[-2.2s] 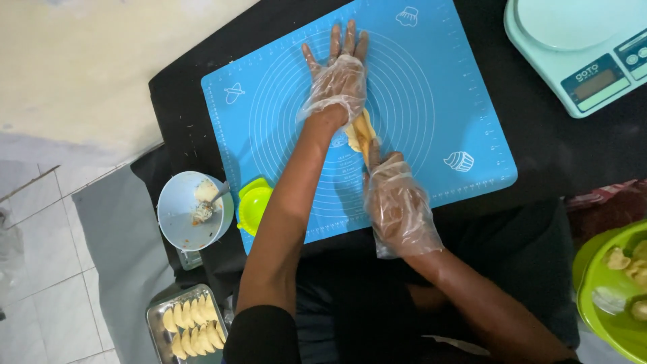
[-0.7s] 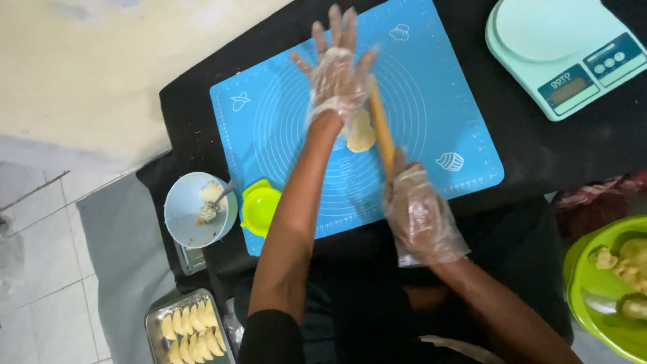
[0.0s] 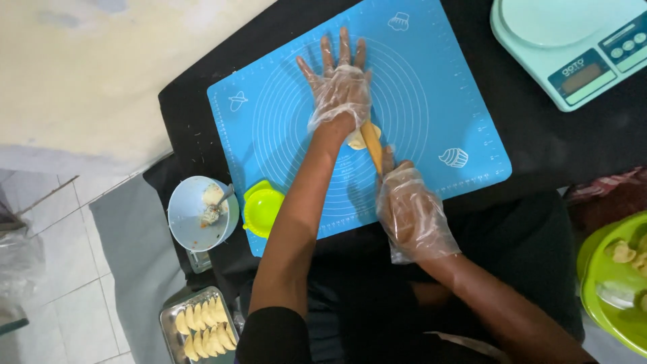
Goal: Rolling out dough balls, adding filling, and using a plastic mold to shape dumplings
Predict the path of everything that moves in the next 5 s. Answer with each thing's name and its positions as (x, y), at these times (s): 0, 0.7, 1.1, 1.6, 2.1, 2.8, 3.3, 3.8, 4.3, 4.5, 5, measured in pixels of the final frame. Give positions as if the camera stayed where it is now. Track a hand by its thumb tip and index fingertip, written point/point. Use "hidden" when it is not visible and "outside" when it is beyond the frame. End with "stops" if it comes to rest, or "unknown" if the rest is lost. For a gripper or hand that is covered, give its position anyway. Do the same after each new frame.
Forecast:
wooden rolling pin: (369, 134) (385, 131) (404, 118) (367, 144) (370, 150) (356, 156) (349, 157) (337, 166) (371, 149) (371, 146) (357, 154)
left hand: (368, 71)/(361, 40) (393, 56)/(384, 20) (394, 27)/outside (378, 60)/(358, 39) (364, 76)/(346, 42) (347, 91)/(330, 54) (339, 96)/(329, 48) (316, 114)/(289, 74) (369, 92)/(367, 50) (383, 84)/(362, 55) (367, 98)/(343, 66)
right hand: (407, 173)/(393, 141) (410, 166)/(422, 137) (418, 171)/(427, 141) (390, 173)/(382, 137) (384, 162)/(370, 127) (370, 149)/(367, 110) (372, 145)/(368, 107) (378, 146)/(375, 110) (382, 144)/(375, 105) (382, 143)/(375, 105) (378, 140)/(373, 104)

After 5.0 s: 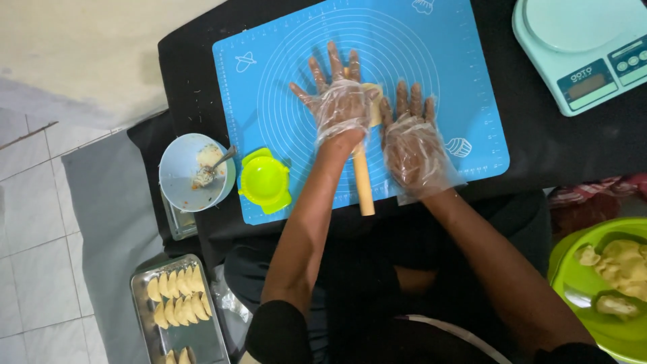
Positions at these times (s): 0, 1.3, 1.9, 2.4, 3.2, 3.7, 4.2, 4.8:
wooden rolling pin: (359, 145) (318, 159) (367, 104) (368, 112) (368, 127) (372, 132) (375, 153) (374, 117)
left hand: (376, 88)/(355, 51) (297, 108)/(273, 67) (335, 75)/(319, 46) (338, 99)/(325, 74) (340, 132)/(328, 104) (344, 141)/(333, 109) (346, 146)/(332, 118) (341, 110)/(325, 82)
right hand: (382, 133)/(382, 95) (389, 134)/(395, 106) (395, 106)/(391, 96) (384, 114)/(377, 86) (409, 143)/(371, 116) (406, 150)/(369, 122) (387, 140)/(383, 129) (393, 123)/(381, 100)

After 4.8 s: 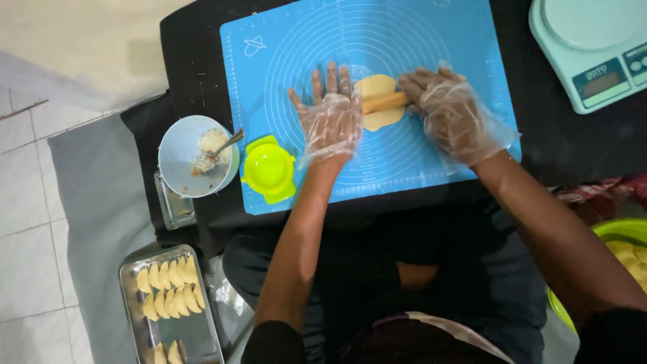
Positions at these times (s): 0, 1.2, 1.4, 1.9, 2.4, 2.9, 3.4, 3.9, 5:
wooden rolling pin: (391, 101) (395, 120) (398, 133) (397, 127) (385, 133) (357, 131) (370, 129) (397, 123) (388, 138)
left hand: (358, 93)/(342, 66) (359, 134)/(350, 105) (361, 148)/(351, 116) (363, 89)/(345, 55) (408, 64)/(375, 41) (356, 73)/(340, 39) (371, 64)/(357, 31) (416, 61)/(420, 22) (402, 82)/(392, 76)
right hand: (412, 106)/(401, 83) (419, 134)/(406, 113) (415, 142)/(413, 126) (418, 155)/(425, 148) (377, 158)/(392, 137) (358, 182)/(354, 145) (375, 181)/(365, 143) (397, 184)/(403, 138) (405, 197)/(405, 185)

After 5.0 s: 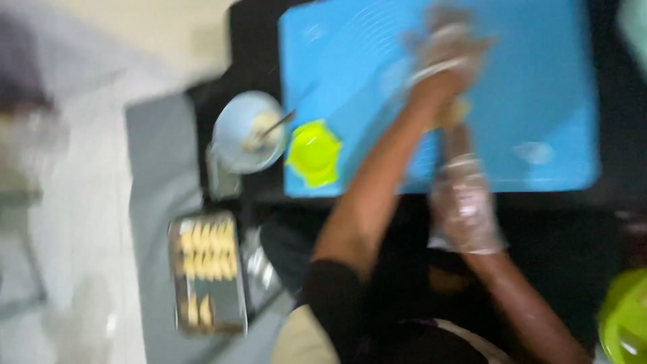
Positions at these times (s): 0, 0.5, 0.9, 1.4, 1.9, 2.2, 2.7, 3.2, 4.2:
wooden rolling pin: (455, 111) (466, 99) (480, 84) (466, 109) (494, 101) (467, 105) (486, 103) (513, 96) (509, 109)

